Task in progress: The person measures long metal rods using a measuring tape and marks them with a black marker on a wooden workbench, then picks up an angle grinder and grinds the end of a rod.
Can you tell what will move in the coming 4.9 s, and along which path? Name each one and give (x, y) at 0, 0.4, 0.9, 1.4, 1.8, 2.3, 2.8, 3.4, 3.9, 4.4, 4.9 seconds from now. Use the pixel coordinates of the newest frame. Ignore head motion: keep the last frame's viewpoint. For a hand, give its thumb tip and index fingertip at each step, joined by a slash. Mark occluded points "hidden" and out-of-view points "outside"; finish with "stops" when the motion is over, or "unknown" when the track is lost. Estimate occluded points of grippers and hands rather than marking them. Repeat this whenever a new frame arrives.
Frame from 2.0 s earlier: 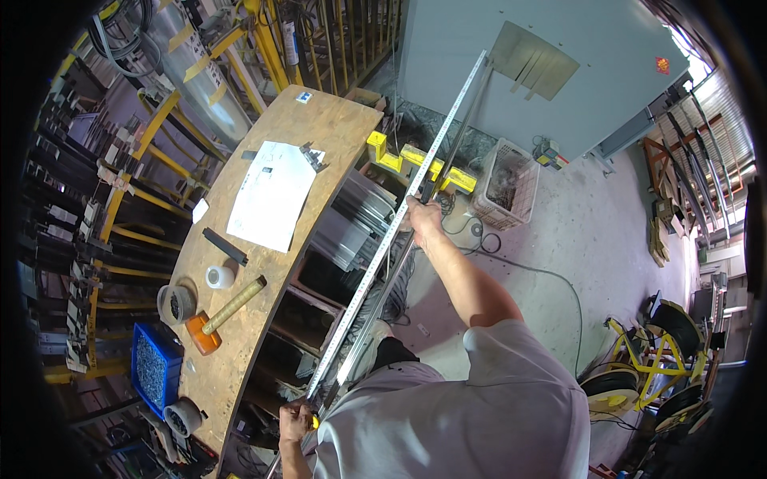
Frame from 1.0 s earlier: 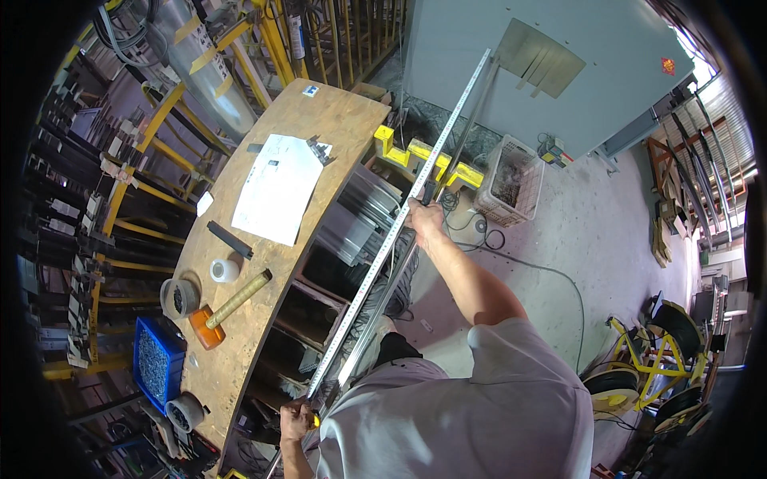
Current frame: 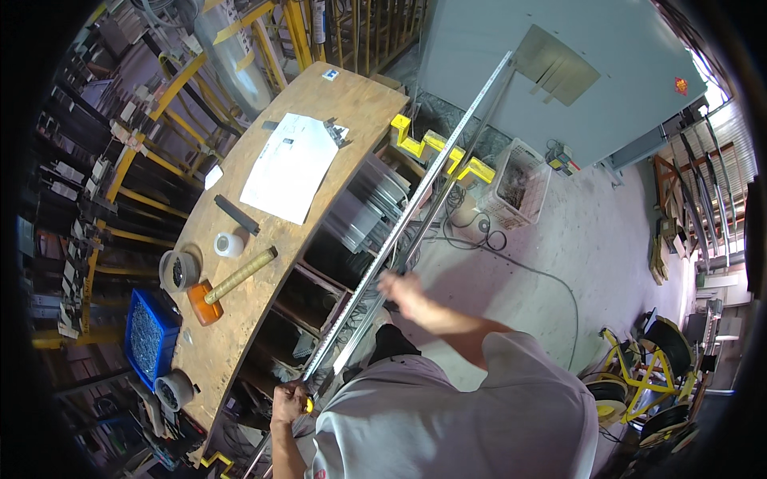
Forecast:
yellow tape measure: (308, 404) (306, 403) (275, 448) outside outside outside outside outside stops
black marker: (399, 272) (347, 335) (361, 305) (376, 276) (382, 260) (269, 450) (261, 458) outside outside stops
left hand: (299, 390)/(302, 399) (305, 383)/(305, 392) (266, 430)/(268, 434) outside outside outside outside outside stops
right hand: (384, 273)/(383, 279) (331, 343)/(330, 345) (347, 307)/(347, 311) (365, 259)/(364, 267) (374, 239)/(372, 253) (265, 454)/(266, 452) (253, 453)/(256, 455) (253, 475)/(257, 470) outside stops

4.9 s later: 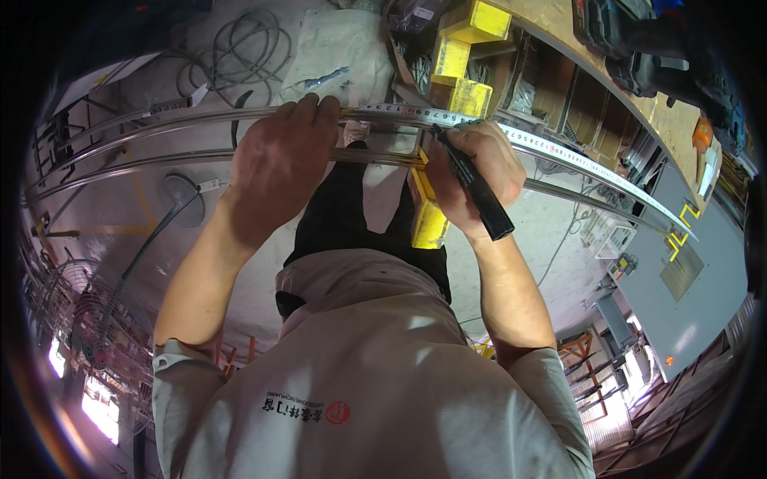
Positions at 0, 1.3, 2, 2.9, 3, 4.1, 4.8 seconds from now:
yellow tape measure: (348, 109) (346, 110) (338, 257) (559, 306) (558, 310) (679, 133) (679, 133)
black marker: (476, 186) (485, 192) (531, 293) (598, 279) (603, 278) (678, 253) (717, 239)
small black marker cap: (670, 102) (670, 102) (670, 102) (670, 102) (670, 102) hidden (722, 240)
left hand: (321, 133)/(332, 107) (318, 134)/(323, 114) (412, 230)/(427, 216) (577, 290)/(567, 290) (576, 293)/(566, 293) (671, 105)/(667, 99) (711, 233)/(722, 231)
right hand: (444, 142)/(458, 142) (451, 156)/(465, 155) (517, 274)/(522, 277) (606, 270)/(599, 258) (613, 271)/(606, 259) (683, 246)/(676, 229) (718, 242)/(716, 228)

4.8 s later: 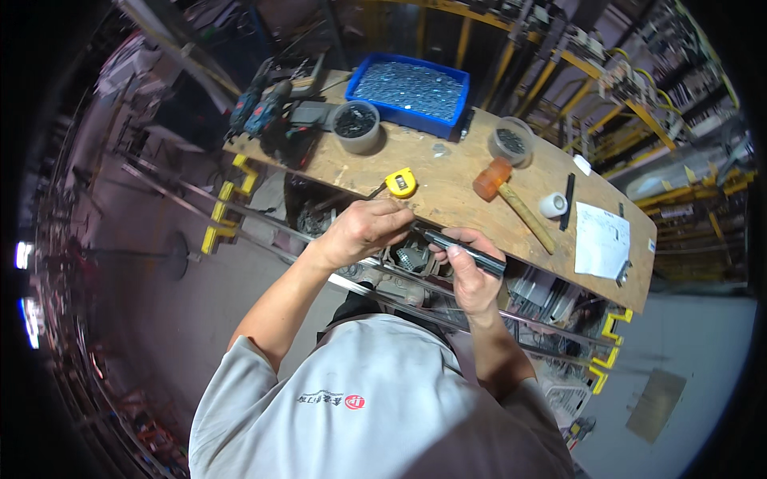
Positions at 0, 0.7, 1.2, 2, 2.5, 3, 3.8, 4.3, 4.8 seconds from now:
black marker: (465, 251) (452, 210) hidden hidden hidden hidden hidden hidden hidden
left hand: (405, 234)/(414, 217) (377, 274)/(366, 257) (323, 329)/(321, 324) (192, 372)/(195, 372) (204, 403)/(207, 403) (159, 386)/(162, 388) (100, 329)/(102, 331) (79, 290)/(80, 289) (74, 281)/(76, 281)
right hand: (453, 247)/(446, 235) (439, 212)/(436, 198) (455, 181)/(449, 157) (206, 320)/(207, 314) (144, 362)/(145, 362) (143, 323)/(145, 323) (100, 293)/(101, 293) (116, 278)/(118, 282) (96, 243)/(96, 243)

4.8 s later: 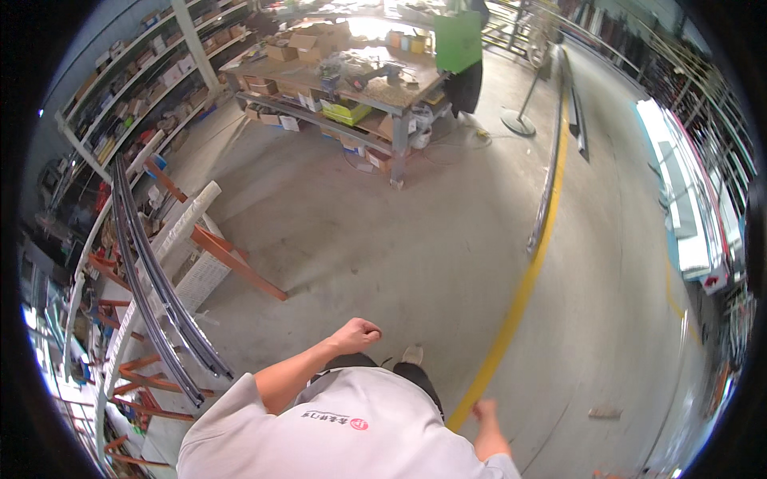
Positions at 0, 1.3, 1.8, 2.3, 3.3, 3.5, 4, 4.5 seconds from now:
blue cordless angle grinder: hidden (344, 92) (325, 138) (301, 216) outside outside hidden hidden
left hand: (366, 336)/(367, 337) (434, 318)/(439, 309) (451, 238)/(455, 235) (379, 348)/(382, 348) outside outside outside outside
right hand: (463, 396)/(460, 400) (348, 76)/(344, 80) (298, 124)/(299, 128) (310, 216)/(312, 211) outside outside unknown

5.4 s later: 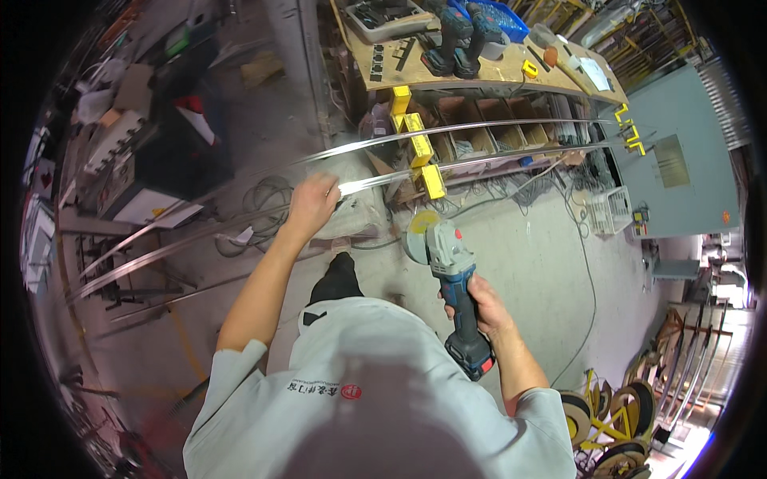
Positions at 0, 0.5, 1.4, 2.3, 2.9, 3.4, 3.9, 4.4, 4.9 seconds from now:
blue cordless angle grinder: (454, 285) (437, 214) (417, 191) (412, 192) stops
long shiny metal rod: (372, 141) (385, 151) (370, 156) stops
left hand: (336, 189)/(332, 186) (356, 163)/(351, 159) (347, 164)/(344, 158) (345, 165)/(340, 160) (345, 166)/(341, 159) stops
right hand: (472, 276)/(450, 276) (455, 191)/(423, 214) (437, 173)/(405, 195) (436, 175)/(400, 193) stops

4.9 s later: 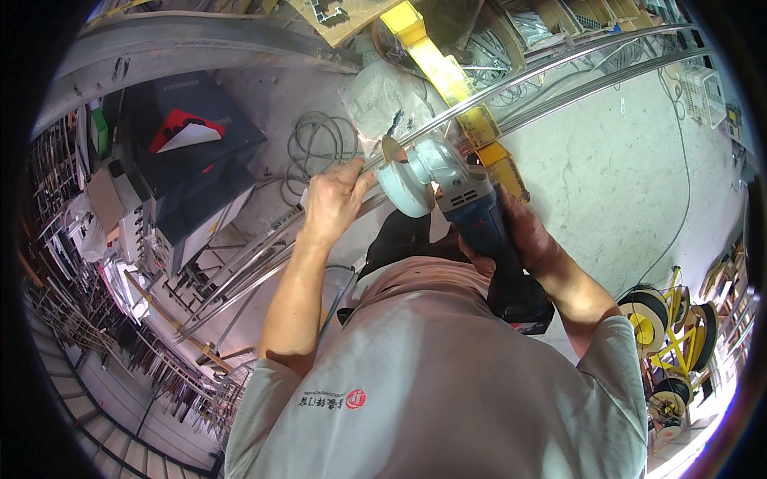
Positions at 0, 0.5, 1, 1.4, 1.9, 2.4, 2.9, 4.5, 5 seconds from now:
blue cordless angle grinder: (473, 219) (494, 236) (550, 264) (512, 276) (525, 273) (526, 276) (520, 274) stops
long shiny metal rod: (401, 143) (356, 140) (287, 247) stops
long shiny metal rod: (373, 201) (373, 201) (405, 179) (414, 177) (416, 190) (423, 197) (417, 201) (412, 206) (411, 216)
left hand: (372, 177)/(364, 162) (351, 157)/(340, 155) (387, 195)/(386, 184) (397, 198)/(385, 192) (391, 218)/(387, 200) (389, 227)/(382, 210) (382, 229)/(375, 210) (387, 232)/(381, 217) (385, 233)/(379, 219)
right hand: (512, 185)/(458, 217) (532, 200)/(475, 229) (592, 237)/(527, 248) (546, 245)/(492, 272) (547, 241)/(505, 268) (554, 235)/(506, 267) (553, 238)/(503, 266) stops

